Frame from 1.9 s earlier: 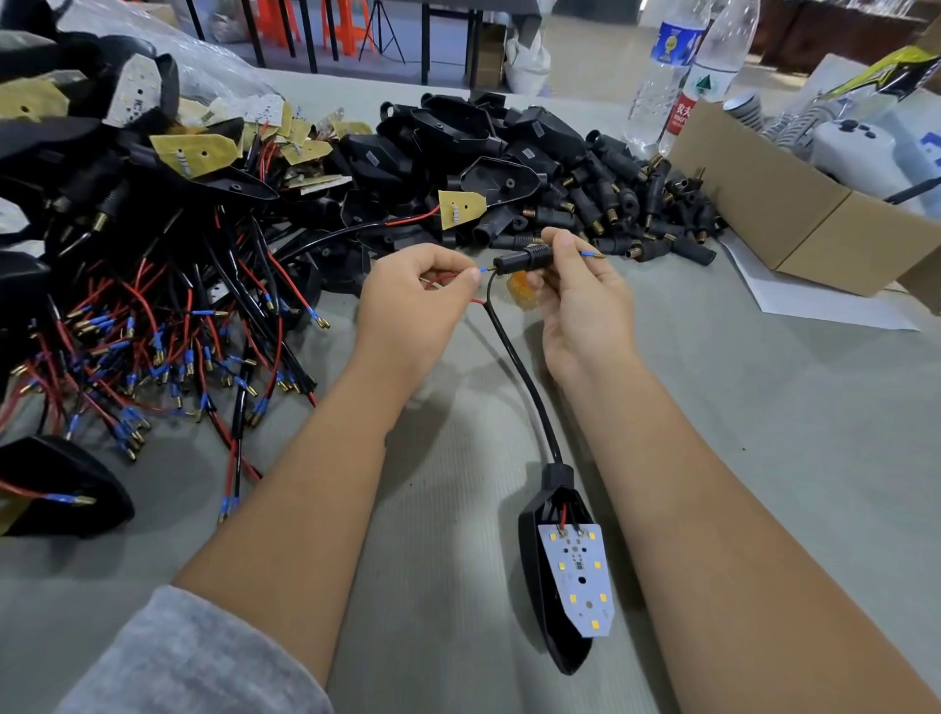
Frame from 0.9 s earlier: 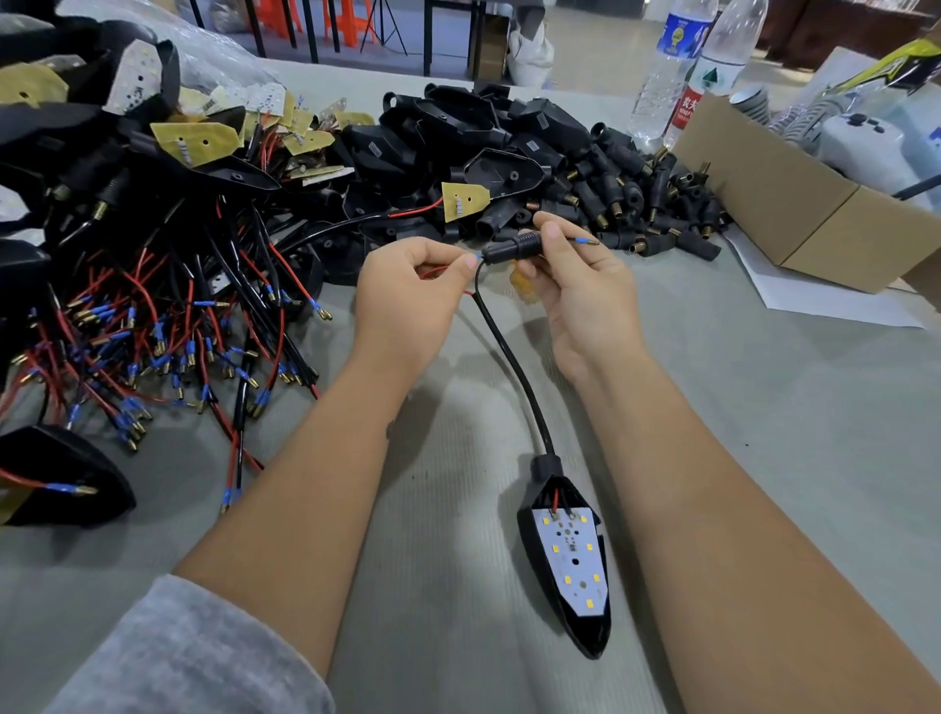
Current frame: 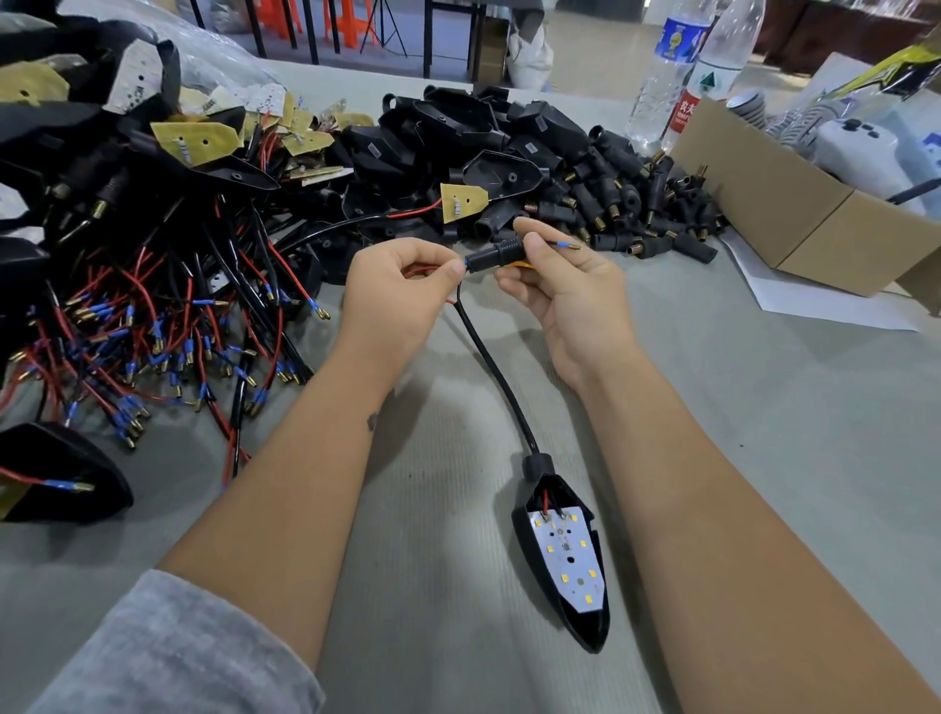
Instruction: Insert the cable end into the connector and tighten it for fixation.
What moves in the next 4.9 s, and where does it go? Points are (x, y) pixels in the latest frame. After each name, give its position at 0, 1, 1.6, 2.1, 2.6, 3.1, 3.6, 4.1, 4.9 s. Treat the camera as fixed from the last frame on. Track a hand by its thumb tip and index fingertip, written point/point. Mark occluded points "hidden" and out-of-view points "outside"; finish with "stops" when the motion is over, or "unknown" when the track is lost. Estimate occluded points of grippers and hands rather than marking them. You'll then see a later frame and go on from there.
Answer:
black lamp housing with LED board and cable: (562, 556) (559, 557) (553, 551) (553, 549) (556, 548) (561, 544) (551, 528) (429, 503) (421, 496)
black cylindrical connector: (496, 255) (508, 250) (509, 249) (492, 251) (510, 241) (506, 252) (549, 243) (505, 257) (514, 255)
left hand: (457, 260)/(466, 261) (441, 244)/(459, 248) (448, 253)/(461, 250) (475, 268)/(462, 249) (474, 269)/(479, 263) (477, 268)/(491, 270) (498, 284)/(517, 279) (480, 267)/(491, 265) (474, 261)/(482, 267)
right hand: (526, 245)/(514, 229) (536, 236)/(526, 231) (534, 234)/(528, 233) (504, 250)/(511, 238) (521, 235)/(523, 233) (524, 228)/(517, 238) (573, 215)/(558, 230) (524, 225)/(514, 237) (544, 220)/(513, 240)

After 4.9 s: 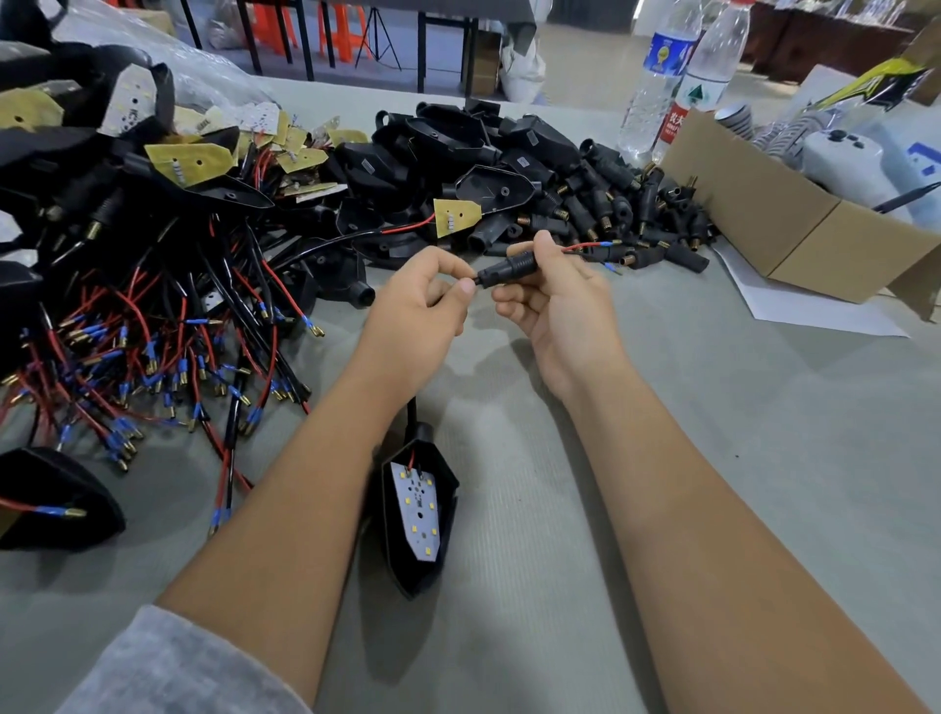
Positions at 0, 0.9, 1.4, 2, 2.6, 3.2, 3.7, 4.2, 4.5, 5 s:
black lamp housing with LED board and cable: (418, 512) (415, 500) (406, 481) (404, 456) (438, 415) (457, 370) (422, 263) (435, 264) (436, 272) (395, 264)
black cylindrical connector: (507, 269) (493, 280) (486, 290) (478, 301) (484, 325) (487, 287) (513, 268) (503, 279) (497, 286) (486, 298)
left hand: (468, 276)/(475, 283) (478, 278)/(474, 298) (472, 288)/(483, 283) (457, 297)/(504, 283) (460, 317)/(495, 314) (473, 282)/(488, 265) (371, 218)/(418, 236) (401, 257)/(419, 233) (401, 247)/(438, 236) (400, 250)/(397, 242)
right hand: (536, 235)/(506, 255) (551, 231)/(517, 242) (551, 236)/(527, 239) (529, 244)/(524, 241) (571, 242)/(560, 243) (511, 300)/(478, 230) (519, 275)/(514, 254) (475, 267)/(469, 245) (476, 260)/(476, 262) (515, 294)/(494, 275)

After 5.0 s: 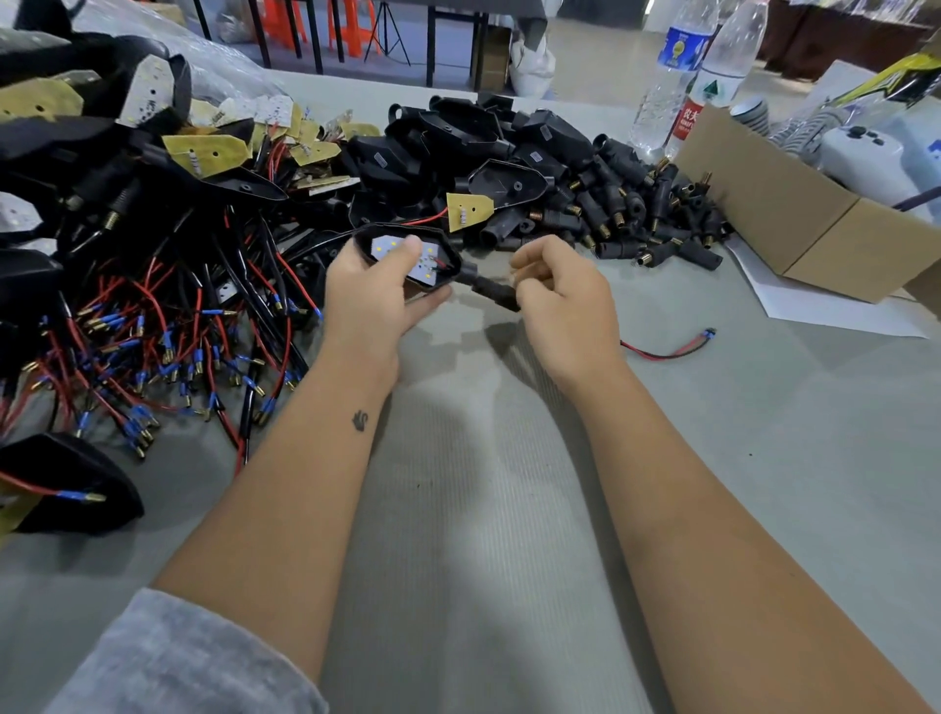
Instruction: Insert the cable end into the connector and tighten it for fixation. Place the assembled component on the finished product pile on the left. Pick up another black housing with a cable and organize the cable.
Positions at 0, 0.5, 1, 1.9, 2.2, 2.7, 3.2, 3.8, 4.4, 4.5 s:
black lamp housing with LED board and cable: (407, 258) (357, 246) (358, 215) outside (78, 3) stops
black cylindrical connector: (498, 293) (460, 277) (454, 269) outside hidden hidden hidden hidden hidden hidden
yellow-backed LED board with cable: (469, 210) (469, 210) (469, 210) (469, 210) (469, 210) (469, 210) (469, 210) (592, 241) (656, 301) (667, 298)
black lamp housing: hidden hidden hidden hidden hidden hidden (350, 268) (390, 234) (415, 237) (405, 239)
left hand: (413, 244)/(411, 235) (354, 229)/(357, 230) (335, 195)/(345, 179) outside outside (12, 87)/outside (328, 260)/(361, 243) (378, 275)/(386, 259) (403, 252)/(423, 264) (419, 252)/(439, 265)
right hand: (527, 289)/(507, 270) (500, 289)/(491, 296) (492, 288)/(486, 299) outside outside (115, 156)/(72, 148) (416, 288)/(389, 287) (471, 204)/(433, 232) (460, 232)/(439, 235) (476, 217)/(448, 230)

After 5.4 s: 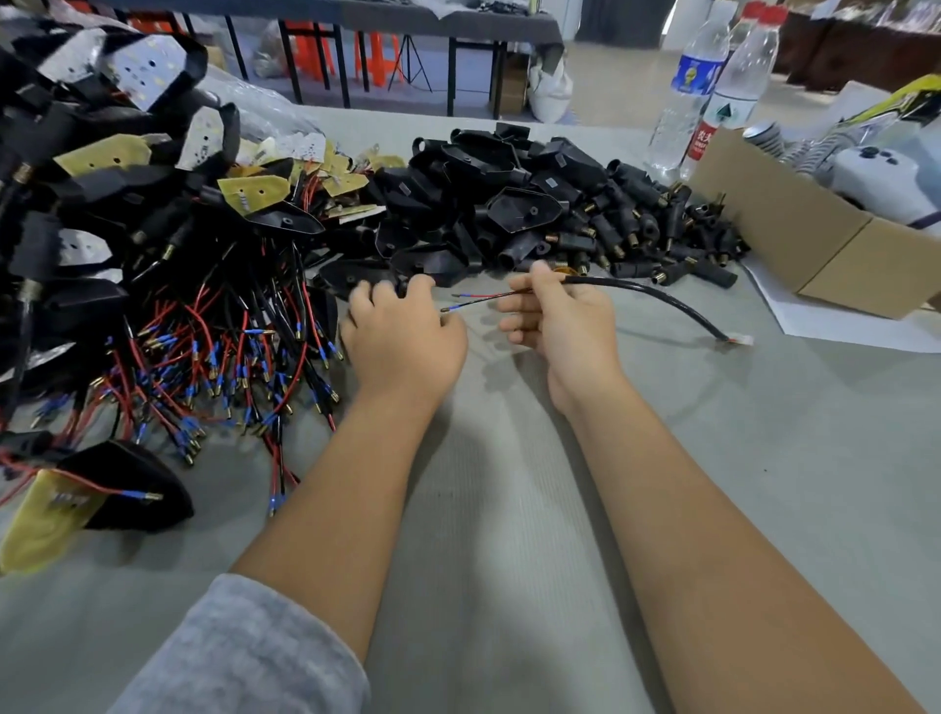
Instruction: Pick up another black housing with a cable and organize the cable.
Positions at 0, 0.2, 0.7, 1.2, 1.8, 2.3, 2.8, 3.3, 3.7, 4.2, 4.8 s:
yellow-backed LED board with cable: (740, 340) (739, 342) (769, 348) (764, 353) (758, 355) (754, 357) (744, 352) (695, 345) (690, 331) (633, 287) (520, 254)
black lamp housing: (360, 278) (460, 319) (466, 300) (480, 311) (494, 288) (509, 272) (495, 269) (505, 281) (512, 268) (503, 254) (457, 248)
left hand: (443, 312)/(423, 283) (465, 314)/(468, 308) (457, 327)/(471, 303) (489, 320)/(473, 295) (481, 314)/(469, 264) (481, 277)/(476, 257) (438, 266)/(415, 247) (426, 250)/(453, 237) (468, 262)/(491, 261) (412, 232)/(435, 225) (383, 249)/(416, 242)
right hand: (536, 265)/(509, 288) (526, 286)/(512, 296) (547, 270)/(537, 284) (546, 277)/(543, 276) (519, 285)/(530, 279) (503, 281)/(514, 280) (539, 254)/(523, 273) (535, 251)/(529, 272) (518, 262)/(511, 281) (538, 253)/(533, 276) (518, 283)/(525, 265)

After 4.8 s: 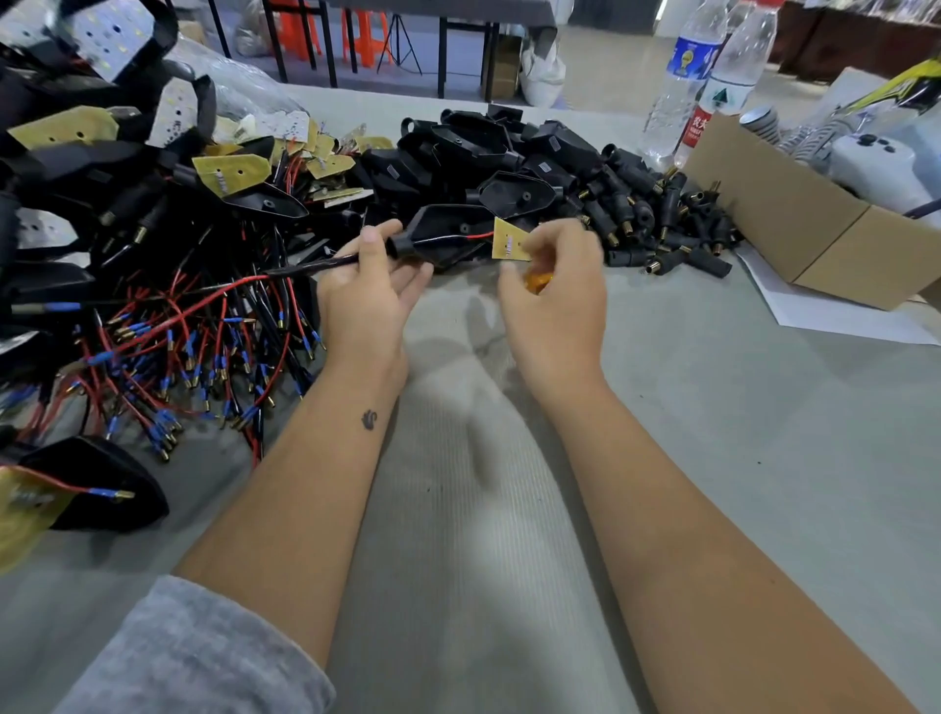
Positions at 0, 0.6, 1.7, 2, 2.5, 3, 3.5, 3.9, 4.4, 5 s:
yellow-backed LED board with cable: (512, 241) (498, 267) (503, 281) (491, 275) (460, 288) (467, 305) (460, 343) (471, 326) (450, 362) (453, 365)
black lamp housing: (447, 234) (442, 248) (492, 280) (487, 269) (465, 293) (472, 311) (460, 341) (472, 326) (450, 365) (456, 370)
left hand: (369, 235)/(404, 228) (355, 237)/(396, 240) (464, 273)/(467, 250) (453, 261)/(459, 242) (425, 250)/(442, 240) (398, 235)/(419, 227) (333, 231)/(357, 212) (345, 229)/(389, 219) (388, 246)/(427, 253) (401, 235)/(449, 250)
right hand: (510, 270)/(517, 252) (489, 262)/(476, 272) (500, 263)/(518, 270) (501, 262)/(494, 270) (463, 286)/(484, 252) (471, 311)/(482, 312) (459, 329)/(458, 321) (471, 305)/(471, 295) (445, 316)/(457, 319) (635, 276)/(653, 247)

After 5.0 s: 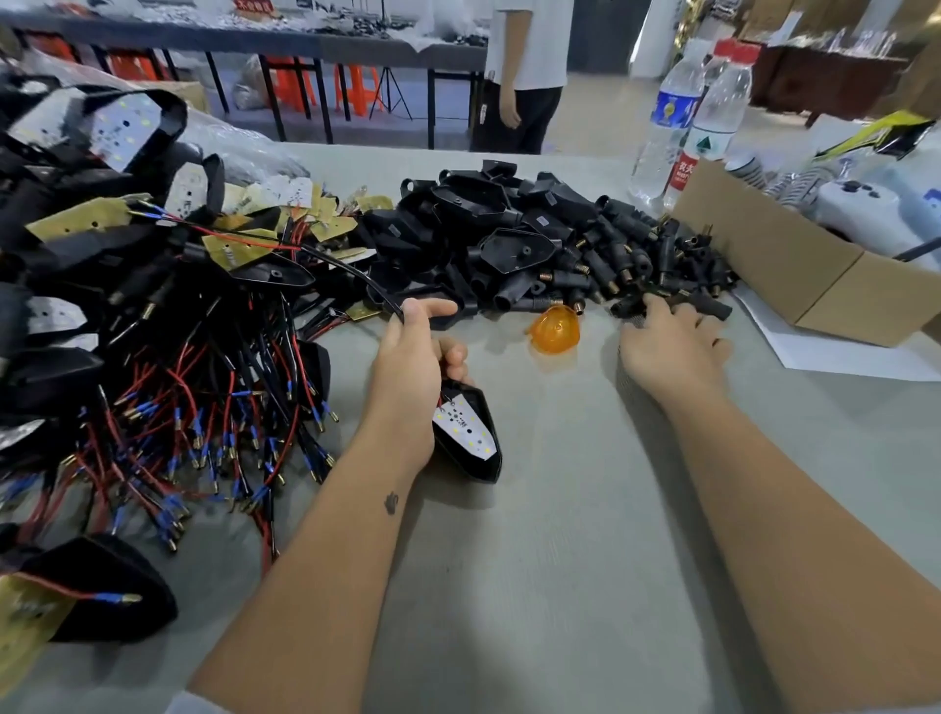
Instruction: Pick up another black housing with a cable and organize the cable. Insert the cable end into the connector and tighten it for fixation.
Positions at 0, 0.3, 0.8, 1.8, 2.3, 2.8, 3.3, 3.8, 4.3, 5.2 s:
yellow-backed LED board with cable: (465, 427) (465, 434) (500, 462) (497, 490) (563, 538) (516, 618) (521, 650) (523, 656) (515, 663) (513, 656)
black lamp housing: (468, 431) (467, 436) (493, 462) (498, 496) (546, 528) (507, 597) (509, 627) (511, 634) (506, 642) (506, 648)
black cylindrical connector: (629, 308) (630, 320) (566, 282) (545, 327) (501, 368) (520, 332) (551, 306) (567, 300) (560, 303) (553, 305)
left hand: (408, 300)/(456, 312) (430, 308)/(475, 319) (470, 320)/(510, 345) (522, 347)/(505, 394) (376, 310)/(406, 301) (432, 324)/(463, 313) (468, 334)/(494, 335) (474, 336)/(492, 340) (457, 322)/(451, 338) (489, 330)/(494, 338)
right hand: (638, 324)/(654, 294) (626, 328)/(633, 312) (542, 295)/(546, 264) (548, 279)/(515, 311) (472, 323)/(454, 369) (530, 304)/(487, 319) (565, 295)/(541, 291) (586, 285)/(550, 286) (578, 279)/(546, 280) (569, 285)/(532, 300)

